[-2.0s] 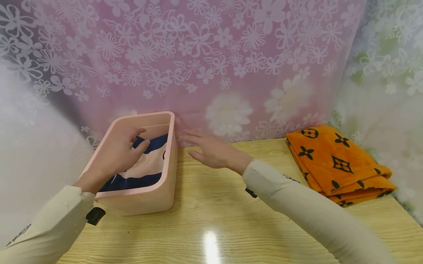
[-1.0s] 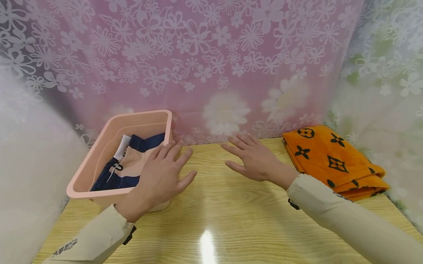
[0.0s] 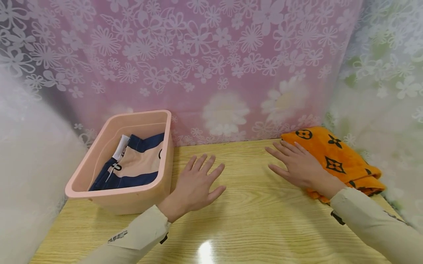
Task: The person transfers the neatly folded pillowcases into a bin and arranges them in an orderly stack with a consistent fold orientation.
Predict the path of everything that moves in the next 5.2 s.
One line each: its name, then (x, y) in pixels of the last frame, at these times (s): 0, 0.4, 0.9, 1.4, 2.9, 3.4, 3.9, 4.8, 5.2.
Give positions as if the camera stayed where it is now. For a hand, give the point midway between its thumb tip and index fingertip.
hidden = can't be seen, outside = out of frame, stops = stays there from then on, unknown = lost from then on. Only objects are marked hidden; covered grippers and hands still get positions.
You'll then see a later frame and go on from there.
folded orange patterned pillowcase: (332, 163) (332, 163) (332, 163) (332, 163) hidden hidden hidden (283, 184) (267, 188)
left hand: (229, 175) (236, 175) (247, 173) (258, 171) (268, 162) (257, 162) (245, 165) (236, 164) (231, 165)
right hand: (271, 158) (289, 154) (306, 150) (323, 144) unknown

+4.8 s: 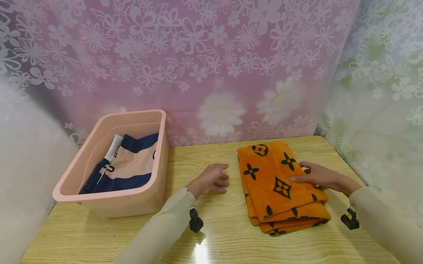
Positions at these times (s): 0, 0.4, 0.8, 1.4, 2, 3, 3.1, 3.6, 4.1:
folded orange patterned pillowcase: (279, 186) (263, 191) (256, 194) (256, 193) (256, 195) (254, 195) (254, 195) (251, 191) (249, 178)
left hand: (231, 165) (226, 166) (223, 174) (229, 182) (230, 181) (229, 180) (228, 180) (225, 173) (221, 159)
right hand: (296, 174) (280, 178) (280, 176) (280, 174) (277, 174) (274, 176) (274, 176) (273, 172) (273, 158)

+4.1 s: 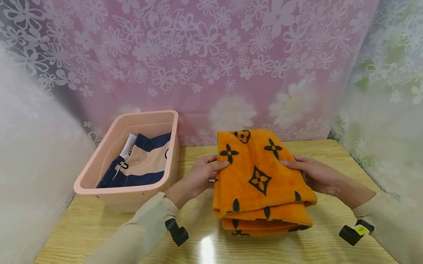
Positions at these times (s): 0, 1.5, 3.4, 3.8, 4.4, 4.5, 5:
folded orange patterned pillowcase: (260, 180) (209, 141) (113, 134) (114, 146) (124, 149) stops
left hand: (232, 160) (179, 126) unknown
right hand: (284, 160) (239, 118) (146, 112) (147, 125) (155, 129) (156, 130) (159, 133)

